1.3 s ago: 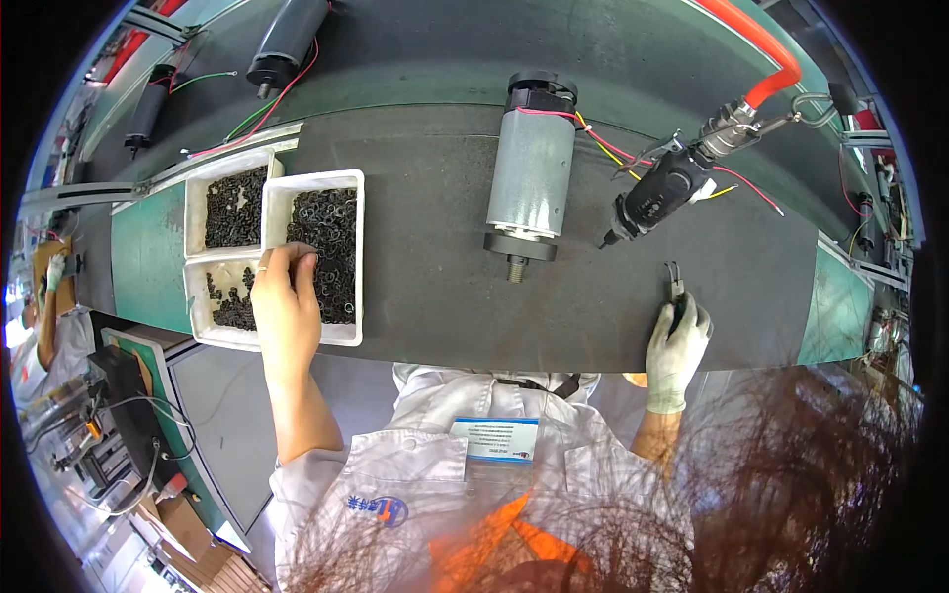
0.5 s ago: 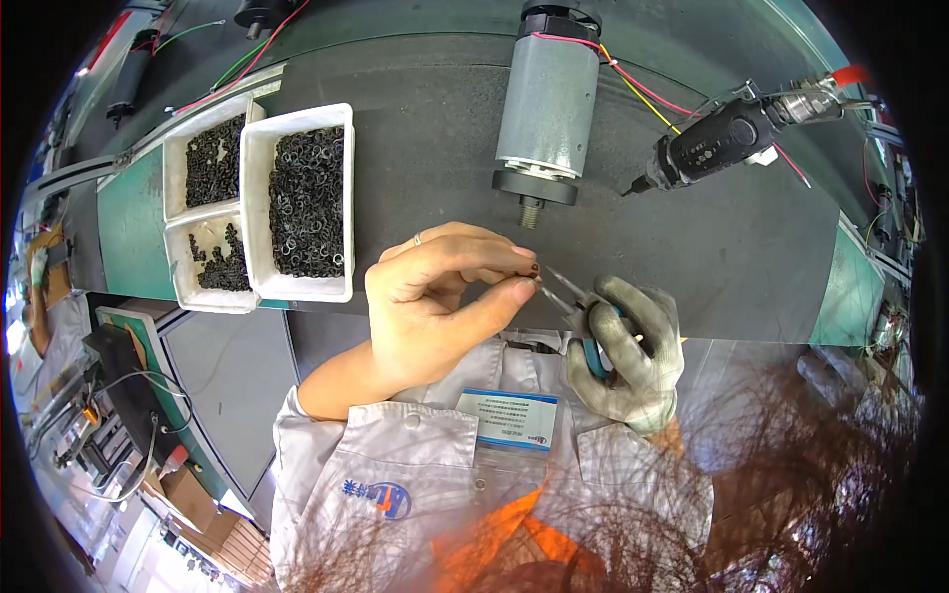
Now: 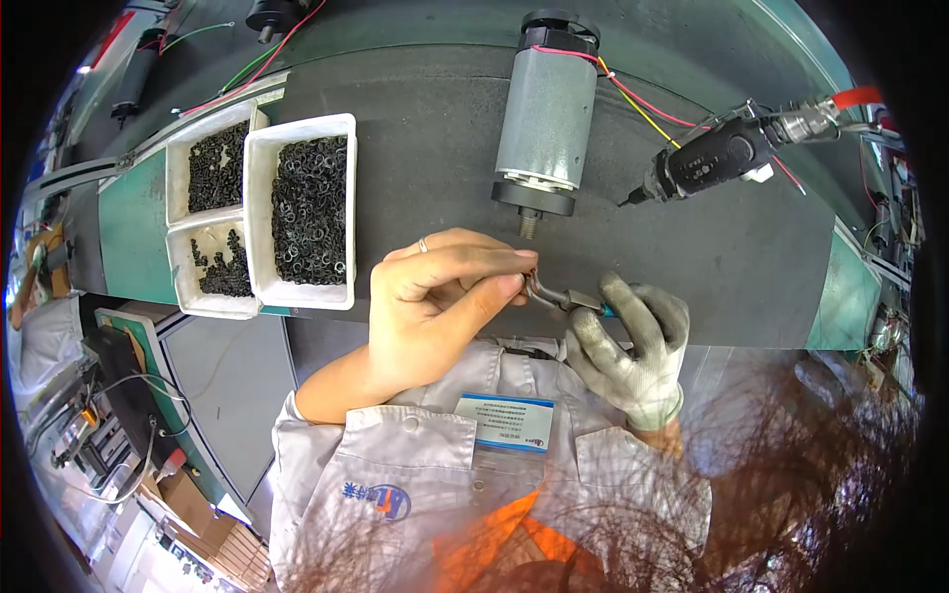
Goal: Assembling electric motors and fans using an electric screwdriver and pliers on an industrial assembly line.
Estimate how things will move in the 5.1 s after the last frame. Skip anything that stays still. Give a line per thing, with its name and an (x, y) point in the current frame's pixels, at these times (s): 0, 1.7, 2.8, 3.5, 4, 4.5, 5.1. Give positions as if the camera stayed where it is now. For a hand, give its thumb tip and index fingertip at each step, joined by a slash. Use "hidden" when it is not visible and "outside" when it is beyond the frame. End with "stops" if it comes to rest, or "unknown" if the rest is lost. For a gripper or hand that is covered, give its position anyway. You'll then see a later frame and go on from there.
grey cylindrical motor with fan and wires: (546, 119) (542, 279) outside (674, 5) stops
grey cylindrical motor with fan and wires: (276, 15) (276, 15) (276, 15) outside outside (531, 76) (531, 76)
blue-handled circlip pliers: (586, 307) (643, 337) (706, 244) (708, 234) stops
black power screwdriver: (712, 159) (712, 159) (712, 159) (712, 159) (704, 137) (648, 110) (737, 256)
small black retaining ring: (529, 277) (553, 282) hidden hidden hidden hidden hidden
left hand: (510, 284)/(528, 260) (576, 359)/(553, 281) outside outside (542, 71)/outside (226, 138)/(215, 129) (263, 157)/(267, 148)
right hand: (587, 335)/(566, 317) (687, 452)/(672, 359) (688, 268)/(723, 237) (678, 235)/(714, 209) (660, 143)/(672, 85) (578, 123)/(591, 105) (666, 231)/(694, 186)

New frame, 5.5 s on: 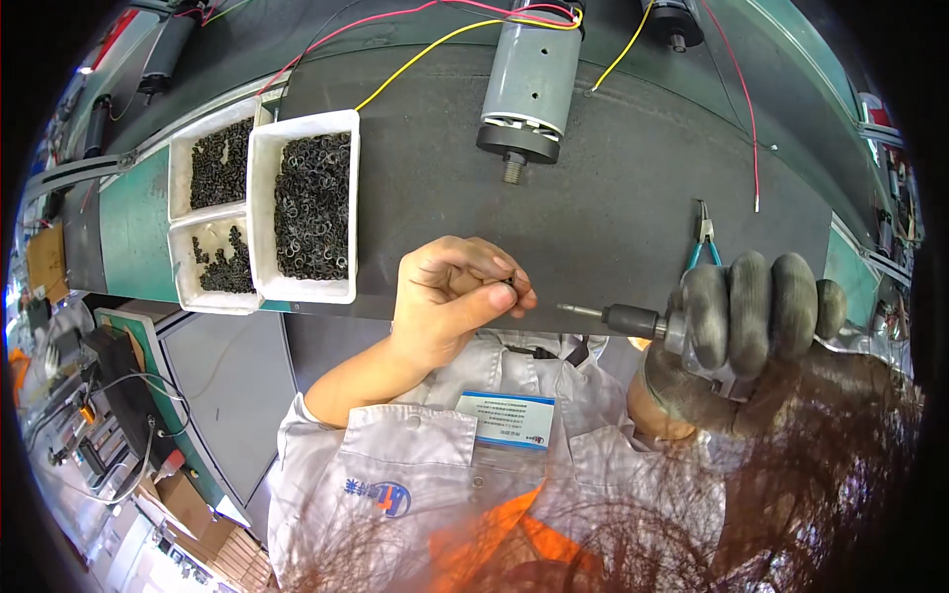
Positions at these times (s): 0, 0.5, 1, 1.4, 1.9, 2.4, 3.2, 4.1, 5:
black power screwdriver: (741, 335) (711, 280) (699, 239) (696, 227) (714, 204) (692, 201) (674, 200) (672, 211) (699, 175)
small black screw: (512, 282) (530, 272) (529, 257) (535, 228) (572, 163) (558, 158) hidden hidden hidden
left hand: (500, 291)/(499, 267) (516, 279)/(521, 267) (510, 263)/(513, 252) (525, 262)/(521, 251) (512, 177)/(522, 176) (534, 202)/(525, 197) (540, 201)/(534, 194) (544, 205)/(524, 200) (226, 225)/(200, 210)
right hand: (789, 406)/(850, 292) (763, 355)/(820, 240) (718, 302)/(773, 188) (701, 269)/(752, 158) (682, 213)/(733, 152) (676, 205)/(735, 160) (625, 186)/(688, 143) (581, 174)/(627, 138) (648, 164)/(674, 142)

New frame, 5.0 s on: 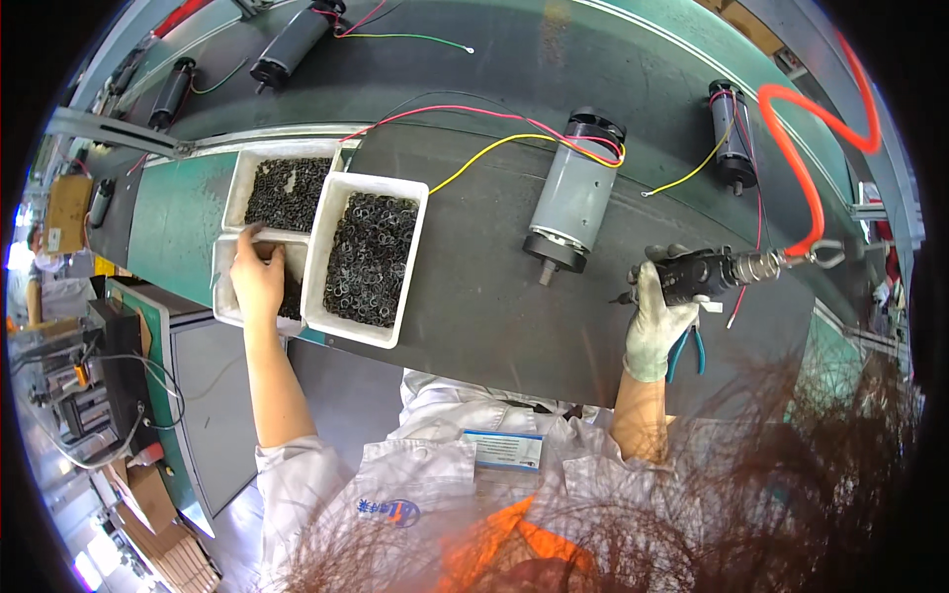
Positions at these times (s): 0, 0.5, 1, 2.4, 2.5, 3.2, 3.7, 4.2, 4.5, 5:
black power screwdriver: (690, 276) (687, 280) (707, 348) (656, 315) (658, 308) (661, 276) (645, 293) (646, 297) (661, 294) (716, 319)
left hand: (279, 249)/(258, 227) (281, 261)/(276, 258) (422, 295)/(418, 282) (542, 334)/(545, 325) (546, 333)/(550, 324) (555, 284)/(558, 281) (564, 294)/(562, 293) (394, 239)/(390, 230) (385, 235)/(380, 229) (385, 236)/(380, 234)
right hand: (651, 266)/(674, 248) (635, 272)/(669, 252) (678, 332)/(710, 302) (682, 359)/(728, 309) (681, 353)/(727, 302) (633, 286)/(683, 252) (623, 291)/(656, 260) (615, 278)/(646, 257) (598, 262)/(639, 244) (692, 298)/(720, 276)

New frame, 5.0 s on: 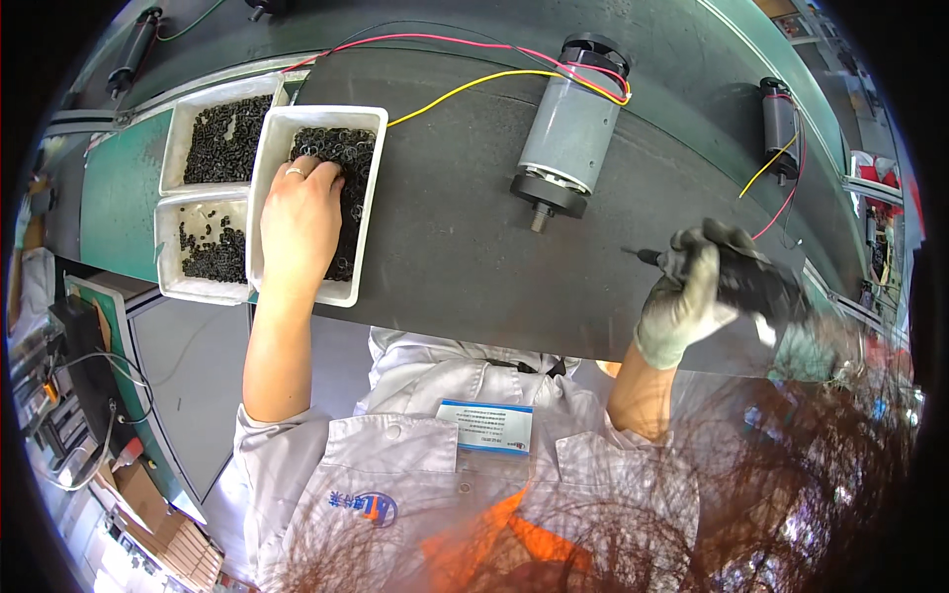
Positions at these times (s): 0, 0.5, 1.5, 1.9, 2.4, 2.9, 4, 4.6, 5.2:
grey cylindrical motor with fan and wires: (571, 129) (571, 129) (571, 129) (571, 129) (571, 129) (571, 129) (585, 225) (577, 271) (582, 284)
blue-handled circlip pliers: (684, 291) (689, 284) (591, 342) (576, 348) (578, 346) (570, 335) (705, 366) (688, 335) (649, 365)
black power screwdriver: (734, 279) (709, 204) stops
small black retaining ring: hidden (313, 180) (518, 310) (523, 310) (518, 301) (516, 297) (647, 314) (570, 269) (571, 285)
left hand: (335, 177)/(329, 175) (314, 178)/(314, 166) (528, 318)/(532, 291) (528, 315)/(535, 294) (525, 309)/(531, 288) (525, 306)/(537, 290) (594, 314)/(615, 232) (586, 351)/(624, 275) (596, 344)/(618, 283)
right hand: (705, 251)/(736, 229) (677, 303)/(709, 291) (571, 368)/(600, 326) (563, 370)/(584, 336) (566, 366)/(578, 342) (568, 354)/(573, 336) (680, 387)/(727, 336) (716, 402)/(694, 342) (661, 426)/(706, 375)

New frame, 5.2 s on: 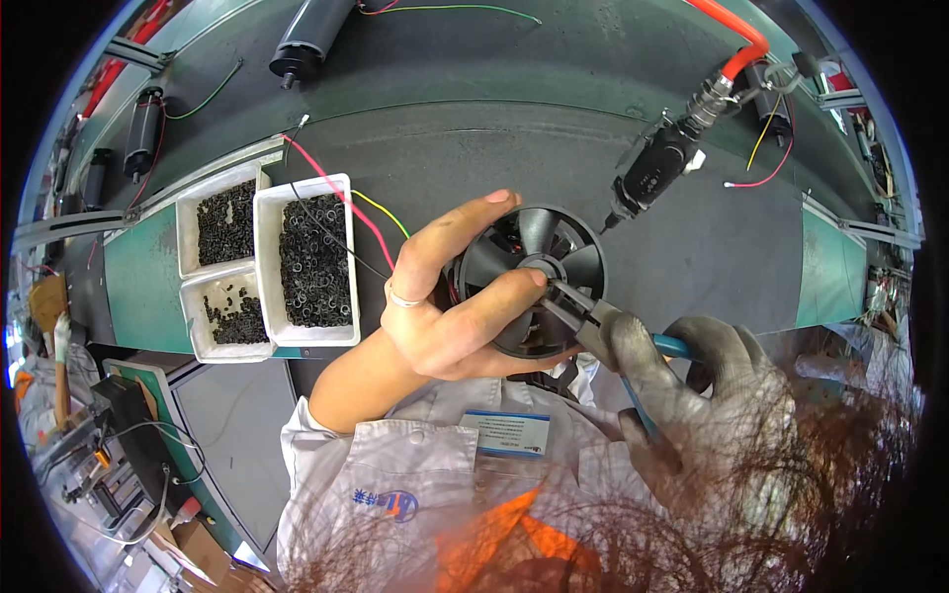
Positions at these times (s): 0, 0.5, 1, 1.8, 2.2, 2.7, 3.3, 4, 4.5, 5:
grey cylindrical motor with fan and wires: (534, 280) (541, 280) (540, 291) (531, 290) (511, 288) (434, 257) (573, 193) stops
blue-handled circlip pliers: (615, 341) (619, 340) (788, 341) (727, 281) (736, 251) (661, 290) (610, 255) (648, 278) (650, 288) (614, 340)
small black retaining ring: (544, 285) (554, 267) (549, 284) hidden hidden (447, 159) (447, 159) hidden hidden (512, 299)
left hand: (555, 332)/(535, 269) (568, 330)/(551, 276) (577, 345)/(413, 213) (559, 361)/(473, 215) (542, 360)/(445, 213) (453, 340)/(312, 221) (528, 201)/(519, 193) (449, 165)/(441, 154) (461, 168)/(462, 154) (512, 314)/(503, 287)
right hand: (646, 401)/(665, 336) (630, 413)/(655, 347) (766, 382)/(770, 301) (704, 300)/(721, 200) (767, 253)/(737, 178) (637, 291)/(643, 267) (587, 259)/(604, 219) (646, 280)/(646, 243) (629, 318)/(635, 266) (599, 368)/(609, 328)

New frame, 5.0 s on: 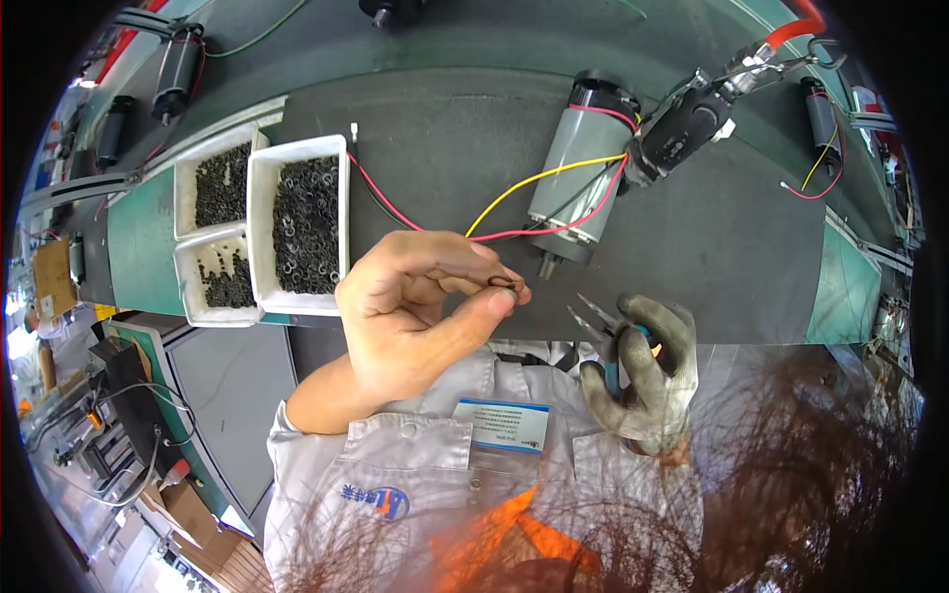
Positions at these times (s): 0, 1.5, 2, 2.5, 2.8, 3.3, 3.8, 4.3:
grey cylindrical motor with fan and wires: (581, 170) (563, 173) (526, 232) (572, 320) (568, 331) (568, 335) (571, 328) (585, 324)
blue-handled circlip pliers: (618, 339) (708, 292) (720, 335) (668, 351) (663, 374) (642, 391) (769, 365) (738, 386)
small black retaining ring: (503, 283) (720, 239) (705, 292) (595, 313) (597, 325) (589, 336) (590, 337) (597, 335)
left hand: (503, 300)/(495, 268) (628, 121)/(614, 85) (579, 302)/(558, 210) (593, 361)/(582, 321) (585, 349)/(586, 330) (587, 349)/(585, 331) (580, 400)/(572, 308) (577, 400)/(534, 326)
right hand: (598, 366)/(613, 328) (694, 332)/(714, 270) (697, 362)/(743, 294) (710, 413)/(691, 345) (673, 413)/(702, 340) (667, 408)/(688, 367) (756, 399)/(749, 356) (741, 409)/(735, 386)

